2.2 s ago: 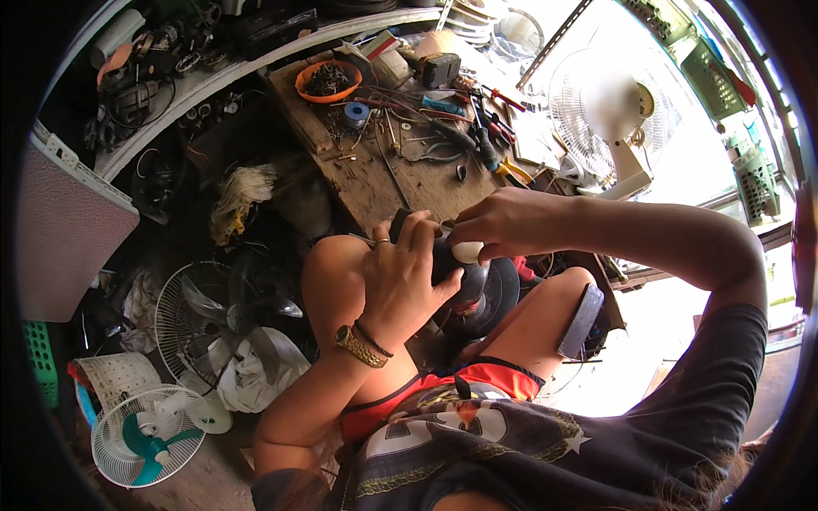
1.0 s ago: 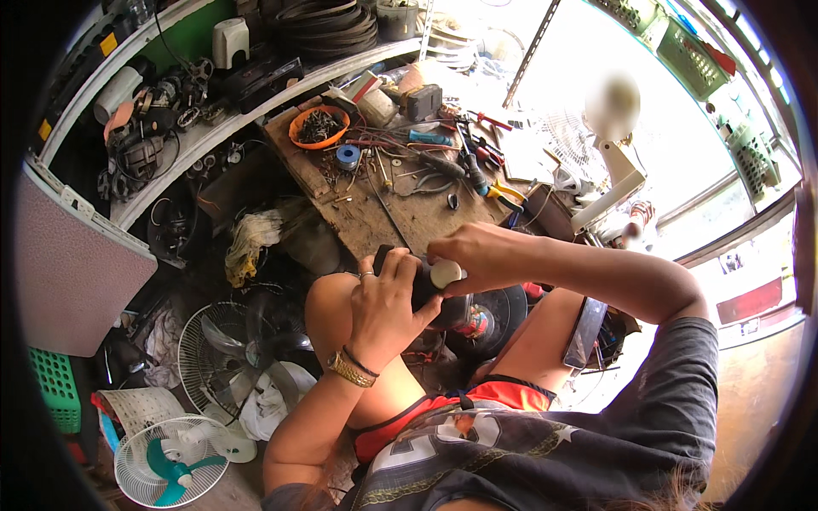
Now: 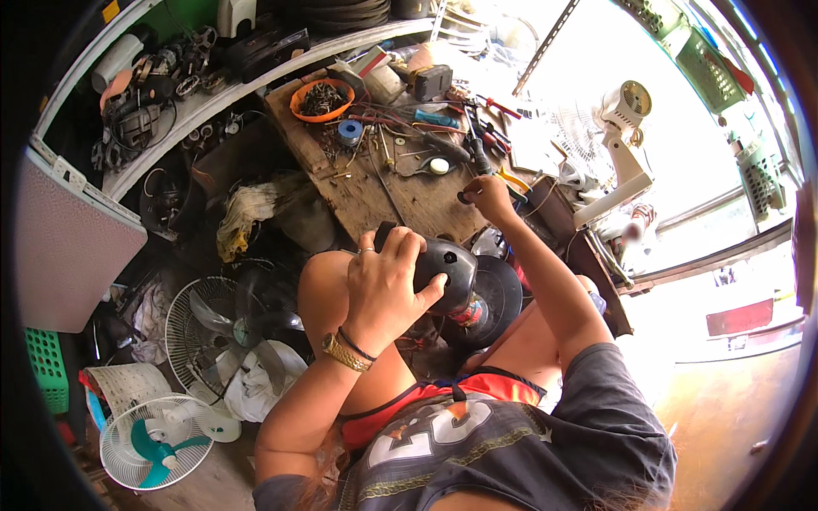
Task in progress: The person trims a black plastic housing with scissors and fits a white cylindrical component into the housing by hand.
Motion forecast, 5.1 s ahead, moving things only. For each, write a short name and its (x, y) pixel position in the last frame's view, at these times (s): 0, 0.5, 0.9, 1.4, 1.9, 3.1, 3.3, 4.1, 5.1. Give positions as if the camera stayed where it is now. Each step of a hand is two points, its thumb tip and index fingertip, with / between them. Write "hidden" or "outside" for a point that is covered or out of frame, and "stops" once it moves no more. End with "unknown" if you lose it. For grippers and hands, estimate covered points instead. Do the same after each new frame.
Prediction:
black fan motor housing on stand: (441, 271) (439, 273) (439, 274) (431, 274) (433, 282) (446, 283) (449, 285) (457, 277) (456, 277)
small black knob: (465, 197) (460, 235) (445, 254) (445, 260) (446, 266) (482, 276) (486, 275) (492, 267) hidden
left hand: (438, 277)/(418, 249) (440, 277)/(416, 248) (440, 276)/(415, 245) (439, 282)/(416, 249) (437, 288)/(419, 250) (422, 262)/(423, 232) (426, 261)/(425, 235) (436, 257)/(434, 230) (434, 255)/(430, 230)
right hand: (463, 194)/(464, 190) (465, 231)/(459, 228) (455, 254)/(446, 251) (458, 261)/(459, 255) (460, 269)/(459, 264) (491, 274)/(489, 269) (494, 273)/(495, 265) (494, 269)/(510, 256) (500, 271)/(502, 264)

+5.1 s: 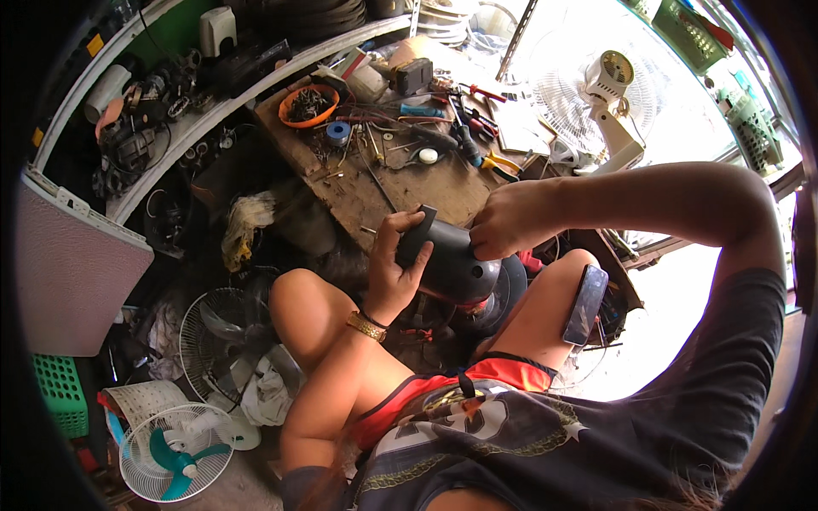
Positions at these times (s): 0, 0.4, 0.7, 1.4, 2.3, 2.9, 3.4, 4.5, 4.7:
black fan motor housing on stand: (451, 261) (446, 262) (441, 257) (439, 256) (425, 254) (422, 254) (423, 253) stops
small black knob: hidden hidden (474, 249) (467, 245) (455, 239) (455, 240) (452, 236) (448, 225) (448, 223)
left hand: (427, 241)/(421, 217) (419, 244)/(423, 219) (413, 238)/(414, 216) (409, 236)/(406, 218) (398, 229)/(391, 211) (394, 224)/(389, 209) (394, 224)/(387, 207) (406, 228)/(388, 190) (405, 234)/(385, 199)
right hand: (495, 251)/(496, 243) (488, 263)/(487, 249) (479, 257)/(477, 244) (465, 246)/(485, 240) (472, 245)/(450, 227) (454, 252)/(449, 229) (453, 238)/(467, 219) (421, 295)/(464, 222) (425, 292)/(468, 223)

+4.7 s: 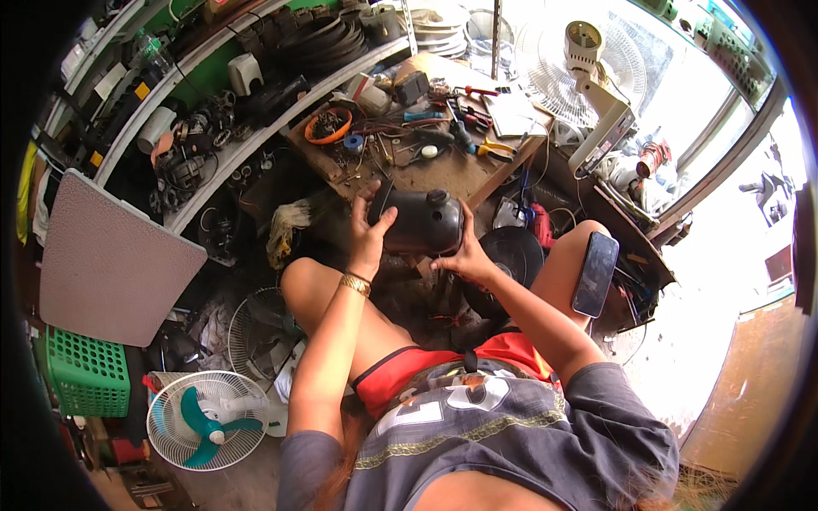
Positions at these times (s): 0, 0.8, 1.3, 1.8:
black fan motor housing on stand: (419, 221) (447, 233) (543, 180) (492, 33)
small black knob: (437, 198) (479, 203) (614, 181) hidden
left hand: (396, 207)/(380, 183) (436, 198)/(424, 172) (586, 124)/(584, 83) unknown
right hand: (428, 264)/(460, 199) (421, 308)/(429, 274) (471, 252)/(494, 225) (420, 212)/(443, 155)

